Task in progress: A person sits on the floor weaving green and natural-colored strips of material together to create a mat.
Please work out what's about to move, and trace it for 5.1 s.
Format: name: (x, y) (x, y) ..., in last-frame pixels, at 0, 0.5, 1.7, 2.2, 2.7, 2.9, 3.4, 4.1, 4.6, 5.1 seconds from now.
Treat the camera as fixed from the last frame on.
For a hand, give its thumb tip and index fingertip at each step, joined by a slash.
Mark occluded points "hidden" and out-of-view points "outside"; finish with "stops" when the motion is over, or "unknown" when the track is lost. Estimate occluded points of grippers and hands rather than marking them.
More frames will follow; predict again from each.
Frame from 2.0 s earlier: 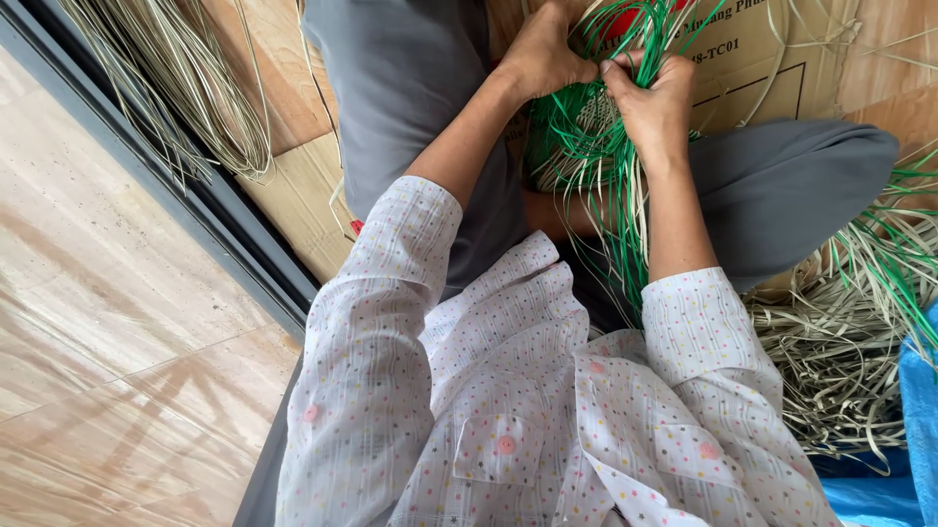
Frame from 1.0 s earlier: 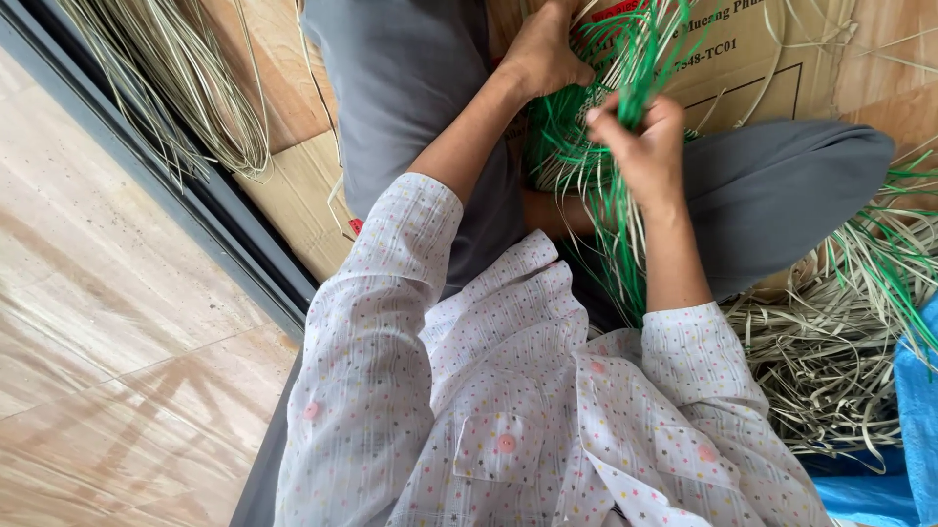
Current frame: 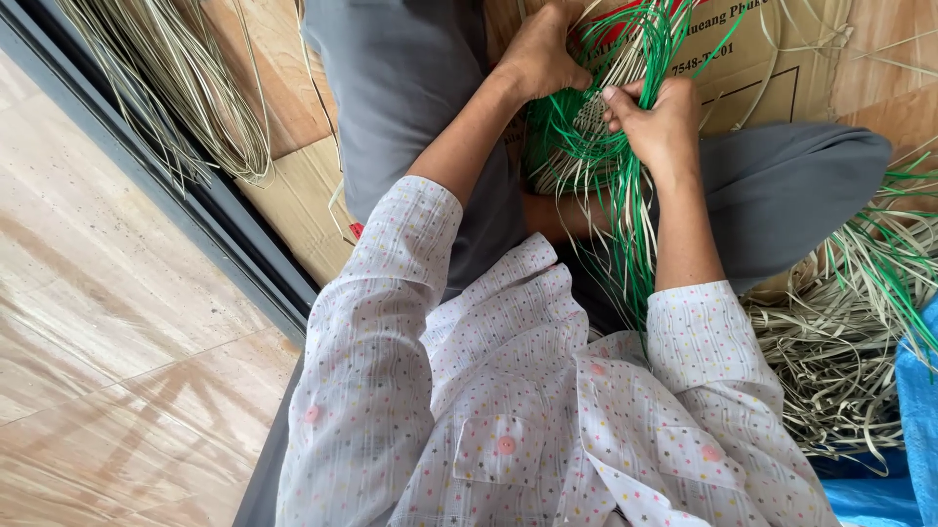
left hand: (585, 83)/(608, 18) (590, 89)/(595, 39) (592, 85)/(585, 42) (598, 87)/(593, 38) (591, 89)/(600, 42) (599, 84)/(602, 43) (609, 73)/(631, 14) (592, 90)/(615, 9) (595, 88)/(607, 23) (584, 88)/(596, 6)
right hand: (606, 89)/(604, 104) (624, 48)/(618, 35) (590, 98)/(595, 96) (610, 103)/(607, 103) (613, 81)/(622, 94) (614, 58)/(614, 51) (611, 60)/(624, 70) (580, 112)/(581, 116) (594, 114)/(589, 113) (624, 86)/(621, 85)

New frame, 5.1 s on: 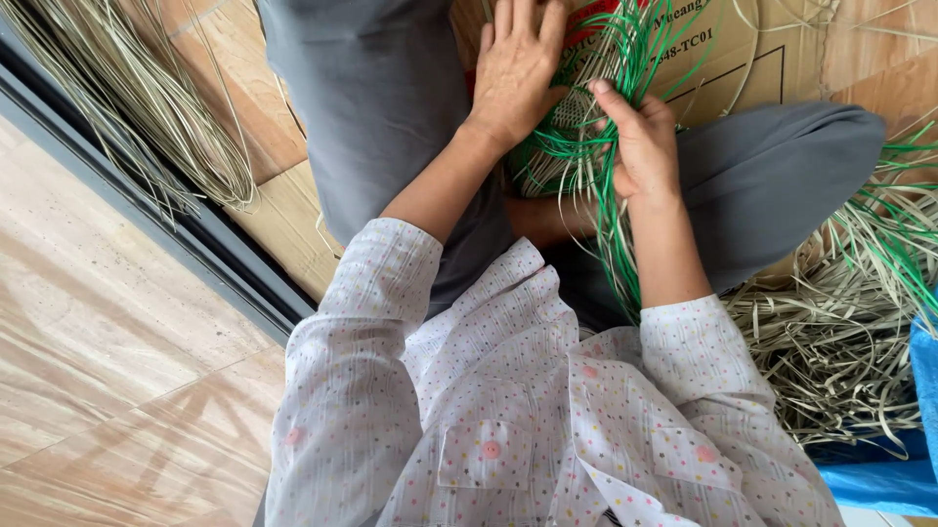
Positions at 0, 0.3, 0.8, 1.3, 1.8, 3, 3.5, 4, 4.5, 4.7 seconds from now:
left hand: (560, 89)/(562, 7) (588, 70)/(576, 40) (568, 78)/(586, 41) (567, 75)/(580, 38) (568, 69)/(576, 43) (562, 81)/(578, 51) (582, 78)/(583, 32) (574, 73)/(589, 22) (568, 77)/(578, 47) (560, 82)/(578, 48)
right hand: (597, 86)/(596, 84) (604, 63)/(605, 71) (590, 70)/(598, 84) (583, 70)/(593, 84) (572, 115)/(571, 115) (587, 87)/(586, 102) (592, 83)/(587, 88) (588, 54)/(587, 59) (585, 96)/(582, 104) (569, 124)/(569, 123)

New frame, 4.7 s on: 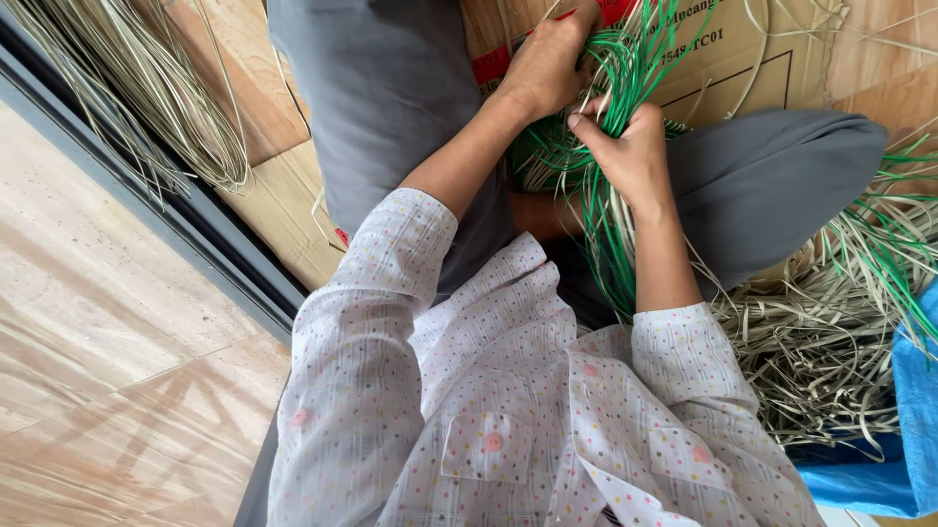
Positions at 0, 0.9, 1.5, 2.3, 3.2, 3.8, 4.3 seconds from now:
right hand: (576, 116)/(576, 116) (607, 65)/(608, 82) (604, 72)/(605, 85) (580, 121)/(579, 129) (588, 116)/(591, 123) (607, 80)/(605, 85) (627, 41)/(626, 53)

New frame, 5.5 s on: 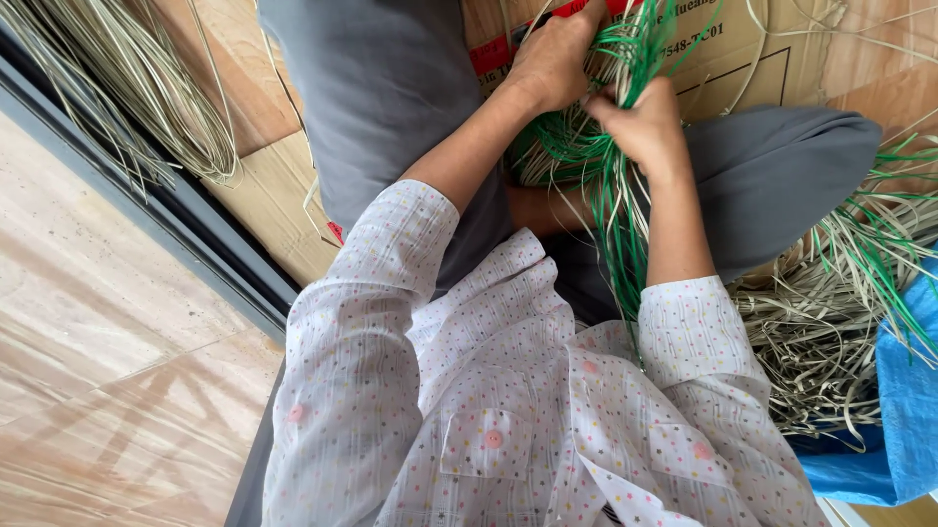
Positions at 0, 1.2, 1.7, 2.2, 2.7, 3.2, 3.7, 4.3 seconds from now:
green and natural strip weaving: (583, 120) (594, 114) (601, 110) (594, 106) (592, 108) (596, 110) (599, 113) (590, 110)
left hand: (575, 81)/(602, 31) (583, 67)/(603, 22) (582, 68)/(602, 21) (587, 71)/(604, 29) (564, 77)/(601, 33) (598, 70)/(601, 31) (582, 68)/(607, 23) (584, 78)/(603, 39)
right hand: (592, 95)/(608, 99) (615, 63)/(620, 78) (617, 45)/(621, 43) (585, 110)/(586, 116) (592, 98)/(589, 104) (627, 49)/(636, 49) (624, 44)/(634, 59) (588, 111)/(589, 115)

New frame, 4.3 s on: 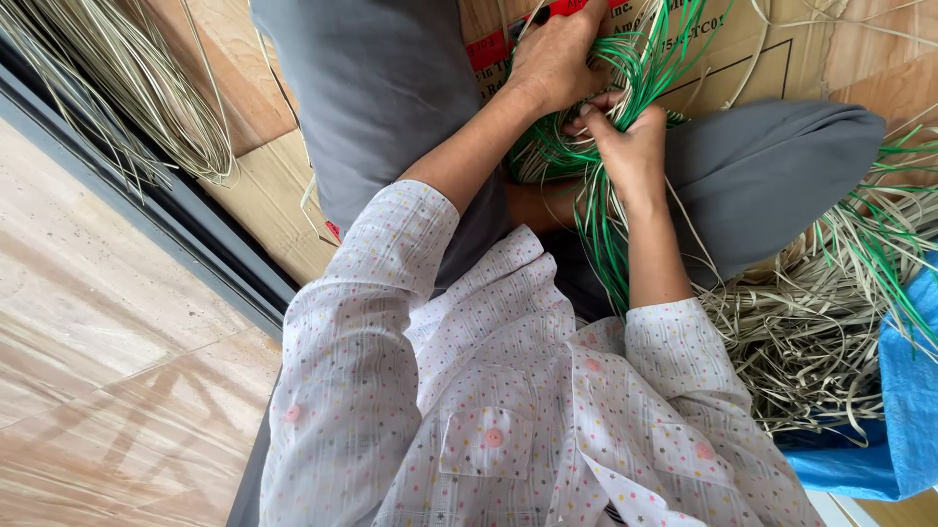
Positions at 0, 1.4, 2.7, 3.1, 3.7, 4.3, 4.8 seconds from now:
left hand: (583, 73)/(602, 33) (586, 69)/(602, 34) (579, 74)/(618, 15) (584, 75)/(613, 28) (606, 69)/(607, 36) (600, 77)/(613, 40) (588, 88)/(614, 44)
right hand: (587, 107)/(587, 110) (617, 71)/(624, 80) (604, 106)/(603, 107) (619, 78)/(620, 84) (625, 72)/(632, 83) (602, 106)/(604, 108) (600, 101)/(598, 106)

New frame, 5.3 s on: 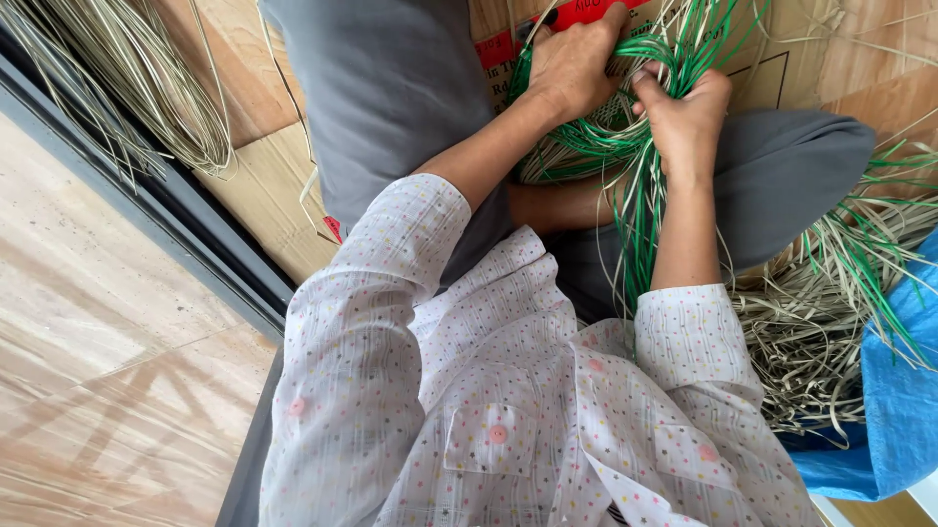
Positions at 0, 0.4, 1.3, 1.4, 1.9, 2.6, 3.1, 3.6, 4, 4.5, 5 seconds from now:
left hand: (614, 78)/(619, 39) (610, 77)/(621, 36) (592, 82)/(620, 51) (591, 84)/(620, 52) (588, 83)/(621, 50) (599, 81)/(622, 38) (607, 83)/(620, 42) (610, 85)/(620, 40) (591, 85)/(621, 43) (594, 89)/(622, 41) (622, 78)/(640, 42)
right hand: (636, 68)/(641, 77) (645, 56)/(648, 68) (606, 122)/(607, 116) (604, 119)/(608, 115) (639, 74)/(638, 83) (638, 76)/(647, 88) (611, 99)/(617, 108) (637, 106)/(628, 98) (621, 109)/(634, 127) (611, 108)/(621, 122) (647, 80)/(650, 90)

